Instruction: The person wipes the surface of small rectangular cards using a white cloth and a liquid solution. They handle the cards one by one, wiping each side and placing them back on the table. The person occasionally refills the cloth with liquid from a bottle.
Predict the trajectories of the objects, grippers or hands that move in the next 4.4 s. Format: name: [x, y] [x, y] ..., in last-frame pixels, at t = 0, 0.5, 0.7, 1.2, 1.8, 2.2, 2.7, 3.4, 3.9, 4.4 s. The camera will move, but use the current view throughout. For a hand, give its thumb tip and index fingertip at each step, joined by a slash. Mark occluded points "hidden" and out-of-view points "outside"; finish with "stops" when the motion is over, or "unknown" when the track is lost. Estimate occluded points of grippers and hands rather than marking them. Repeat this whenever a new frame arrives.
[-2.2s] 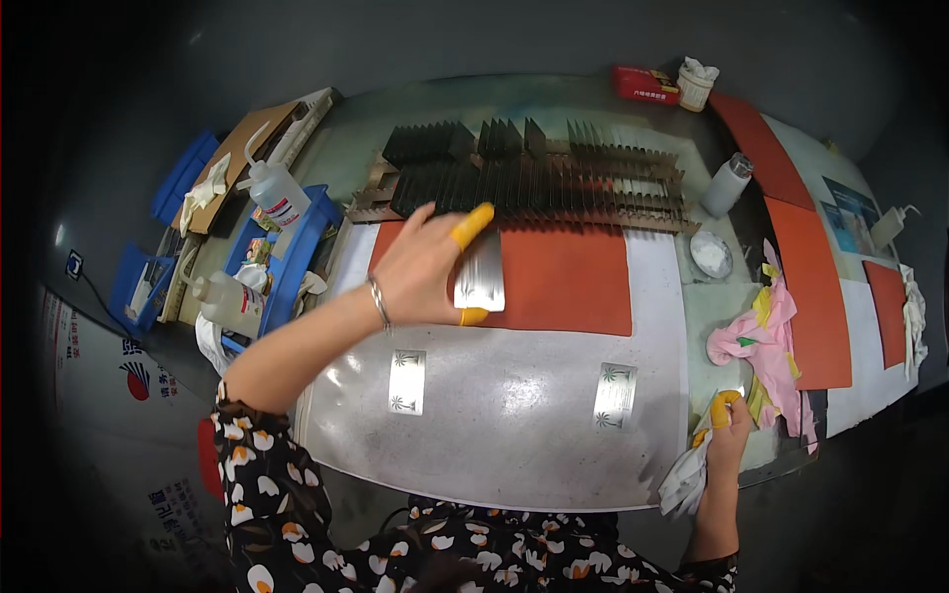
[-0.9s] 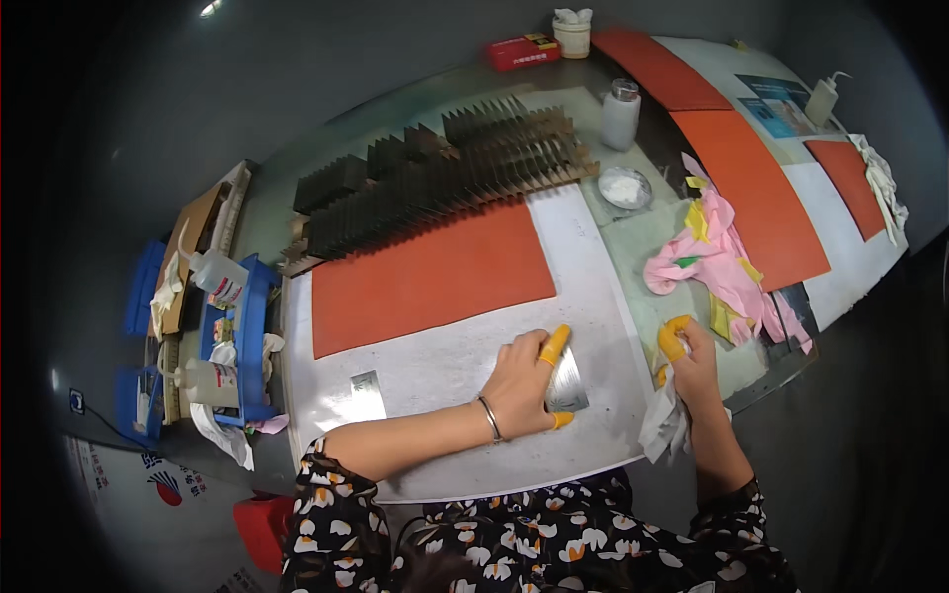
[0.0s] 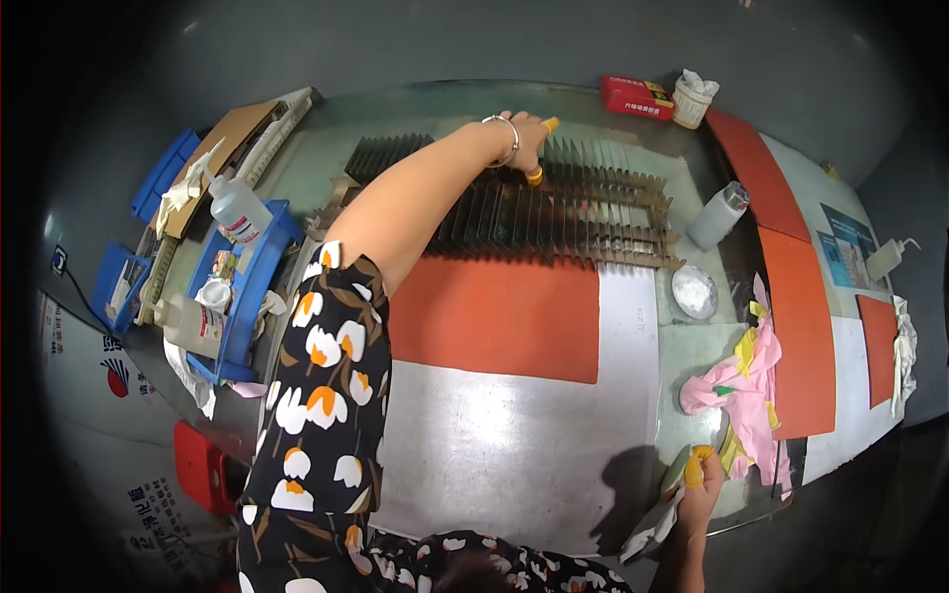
metal card with palm print: [366, 410] [366, 410] [372, 419] [368, 420] [515, 135] hidden hidden hidden hidden hidden
dark metal card with palm print: hidden hidden hidden hidden hidden hidden hidden [479, 156] [472, 157] [438, 123]
left hand: [531, 178]/[543, 132] [358, 448]/[369, 363] [368, 452]/[369, 375] [370, 444]/[367, 375] [505, 164]/[510, 111] [539, 181]/[545, 135] [472, 185]/[485, 143] [463, 180]/[470, 144] [460, 177]/[463, 142] [441, 149]/[448, 89]
right hand: [688, 460]/[685, 455] [710, 448]/[706, 442] [715, 441]/[711, 433] [716, 443]/[711, 435] [695, 453]/[691, 452] [688, 462]/[685, 458] [683, 459]/[681, 455] [683, 452]/[681, 447] [690, 448]/[686, 447] [696, 443]/[692, 440]

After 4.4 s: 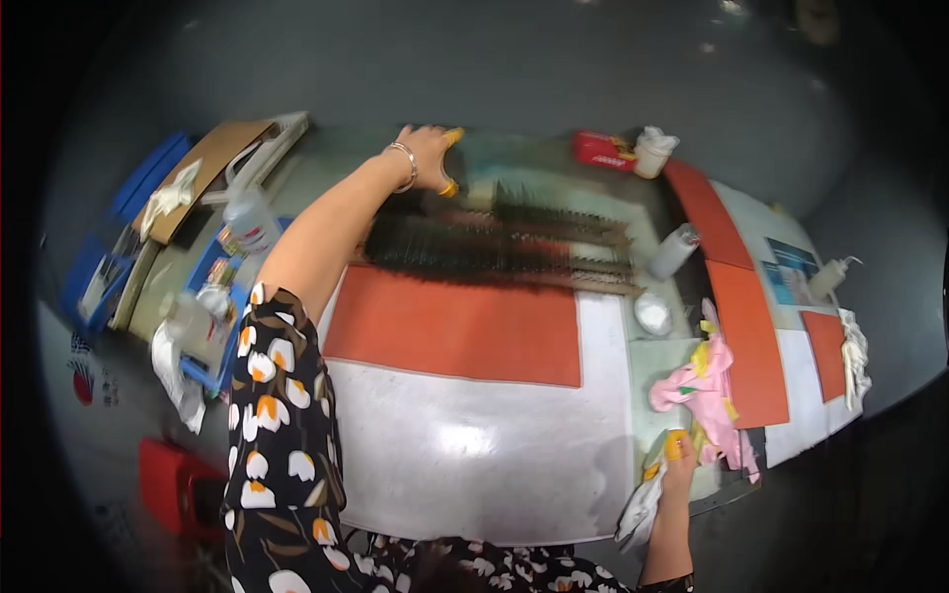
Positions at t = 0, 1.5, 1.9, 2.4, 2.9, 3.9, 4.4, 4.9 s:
dark metal card with palm print: [455, 165] [530, 406] [497, 398] [421, 387] [391, 385] stops
white cloth with round pad: [642, 504] [812, 452] [783, 437] stops
pink cloth with round pad: [700, 391] [700, 391] [665, 393] [637, 486] [593, 484] [498, 504] [509, 511] [546, 519]
left hand: [447, 187]/[455, 134] [517, 438]/[532, 364] [488, 432]/[498, 355] [423, 431]/[421, 347] [453, 435]/[451, 346] [479, 496]/[506, 473] [492, 498]/[495, 493] [508, 526]/[517, 483]
right hand: [668, 439]/[664, 437] [772, 402]/[777, 395] [674, 399]/[670, 383] [638, 477]/[635, 463] [592, 472]/[593, 456] [494, 496]/[491, 476] [494, 505]/[496, 459] [534, 500]/[524, 506]

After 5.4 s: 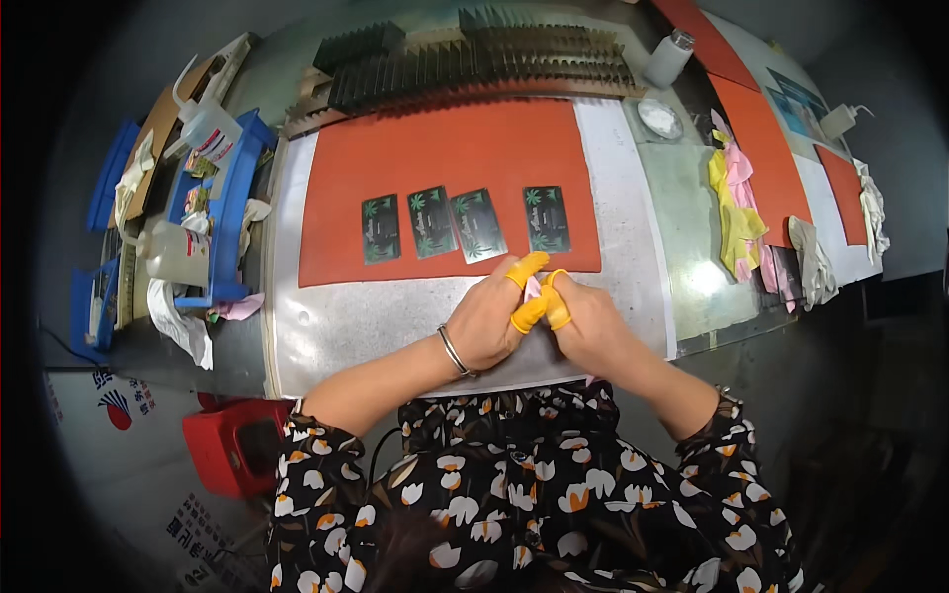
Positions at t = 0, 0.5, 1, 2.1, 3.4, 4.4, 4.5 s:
pink cloth with round pad: [534, 292] [536, 306] [536, 295] [679, 46] [731, 169] [654, 225] [660, 224]
left hand: [547, 305]/[542, 258] [525, 268]/[540, 324] [550, 311]/[544, 249] [495, 357]/[485, 306] [489, 353]/[486, 304] [316, 215]/[311, 183] [319, 215]/[315, 183]
right hand: [538, 301]/[546, 291] [524, 317]/[537, 283] [543, 277]/[541, 270] [684, 39]/[681, 31] [679, 121]/[675, 114] [557, 202]/[559, 197] [553, 193]/[556, 187]

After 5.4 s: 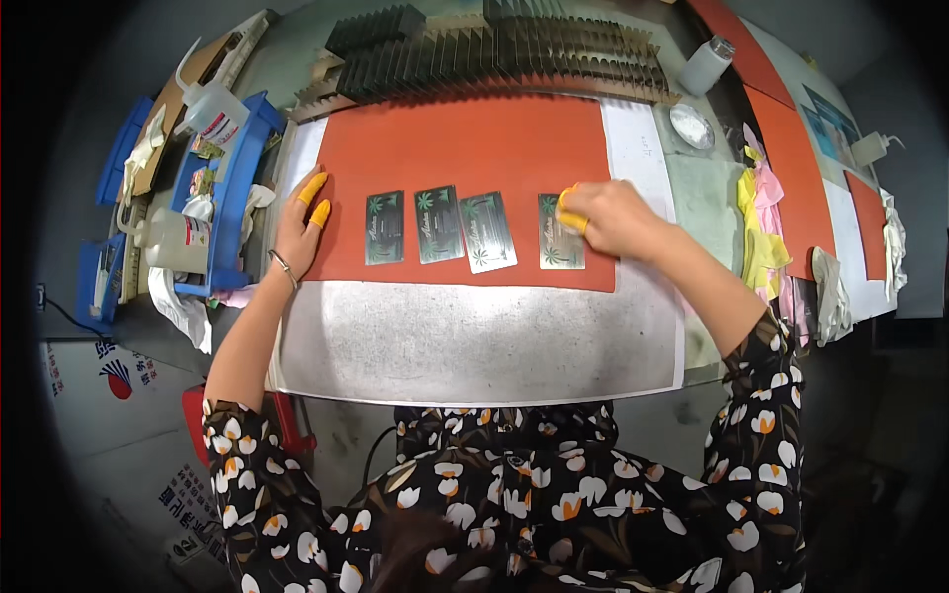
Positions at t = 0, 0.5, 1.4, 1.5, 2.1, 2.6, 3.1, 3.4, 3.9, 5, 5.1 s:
pink cloth with round pad: [566, 221] [671, 262] [590, 213] [483, 246] [442, 254] [430, 210] [399, 235] [507, 236] [812, 141] [738, 65] [725, 113]
left hand: [325, 204]/[326, 176] [324, 211]/[322, 184] [327, 208]/[323, 182] [328, 204]/[324, 179] [332, 202]/[327, 178] [333, 203]/[329, 179] [339, 207]/[334, 182] [338, 200]/[336, 175] [318, 212]/[322, 183] [303, 224]/[310, 192] [305, 221]/[312, 189]
right hand: [577, 236]/[570, 232] [559, 249]/[560, 243] [482, 239]/[484, 235] [483, 236]/[486, 233] [446, 236]/[444, 231] [427, 211]/[427, 204] [399, 221]/[398, 215] [402, 275]/[397, 270] [771, 68]/[773, 78] [736, 66]/[738, 62] [729, 105]/[728, 98]

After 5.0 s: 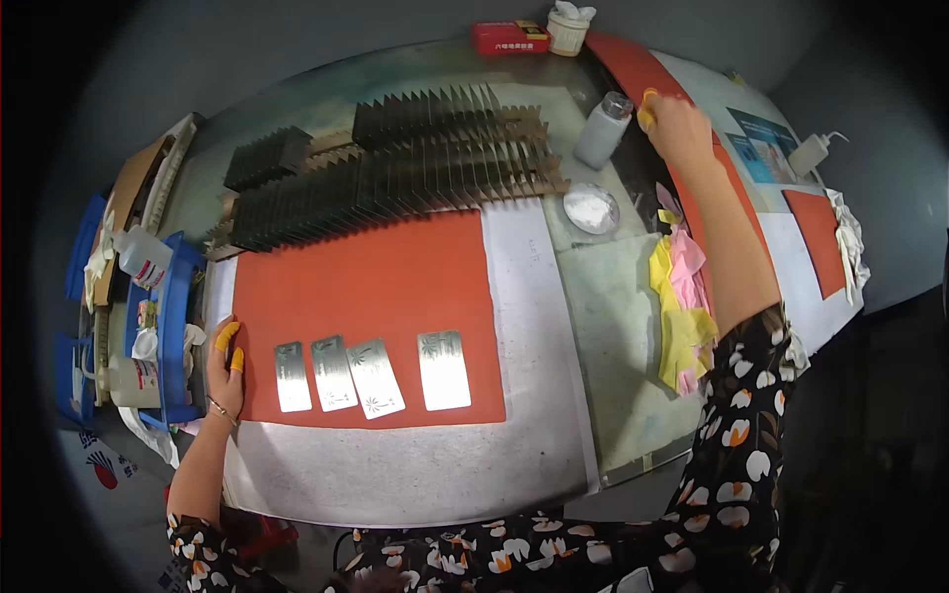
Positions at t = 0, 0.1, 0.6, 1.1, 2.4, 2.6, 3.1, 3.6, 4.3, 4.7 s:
pink cloth with round pad: [647, 119] [638, 177] [695, 233] [460, 341] [338, 349] [431, 429] [338, 356] [421, 387] [550, 423] [652, 354]
left hand: [235, 357]/[236, 327] [236, 354]/[237, 324] [240, 346]/[240, 318] [244, 340]/[244, 314] [250, 338]/[248, 314] [249, 341]/[248, 316] [263, 342]/[258, 313] [262, 332]/[260, 309] [273, 400]/[237, 352] [407, 410]/[394, 333]
right hand: [645, 121]/[647, 115] [642, 168]/[640, 159] [627, 197]/[632, 192] [476, 328]/[481, 325] [367, 342]/[367, 337] [345, 355]/[348, 349] [313, 361]/[308, 354] [346, 439]/[341, 437] [527, 332]/[532, 329] [659, 298]/[665, 289]

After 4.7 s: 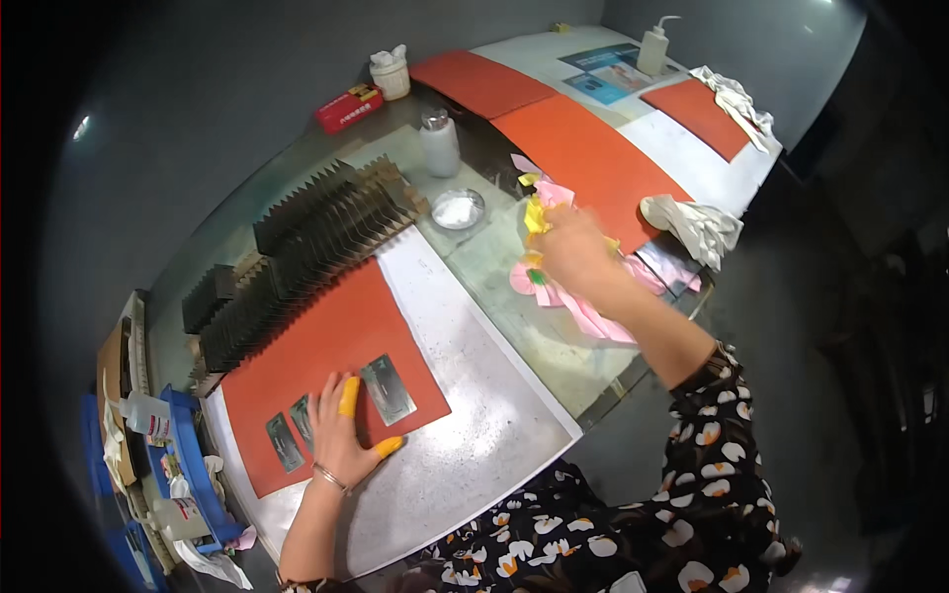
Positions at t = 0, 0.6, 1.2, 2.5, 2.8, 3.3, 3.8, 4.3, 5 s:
white cloth with round pad: [694, 228] [667, 340] [364, 537] [380, 519] [386, 513] [383, 515] [383, 517] [382, 518] [393, 505]
large yellowish squeeze bottle: [179, 517] [179, 517] [179, 517] [179, 510] [150, 512] [180, 523] stops
left hand: [395, 441]/[354, 382] [406, 405]/[368, 352] [330, 523]/[296, 488] [183, 513]/[157, 500] [153, 515]/[133, 505] [174, 528]/[152, 507] [161, 404]/[132, 382] [161, 406]/[132, 388] [188, 498]/[181, 493]
right hand: [553, 247]/[556, 237] [649, 275]/[644, 270] [322, 495]/[318, 486] [351, 502]/[348, 484] [362, 496]/[353, 475] [360, 498]/[353, 476] [360, 501]/[355, 482] [363, 501]/[355, 483] [362, 486]/[353, 470]

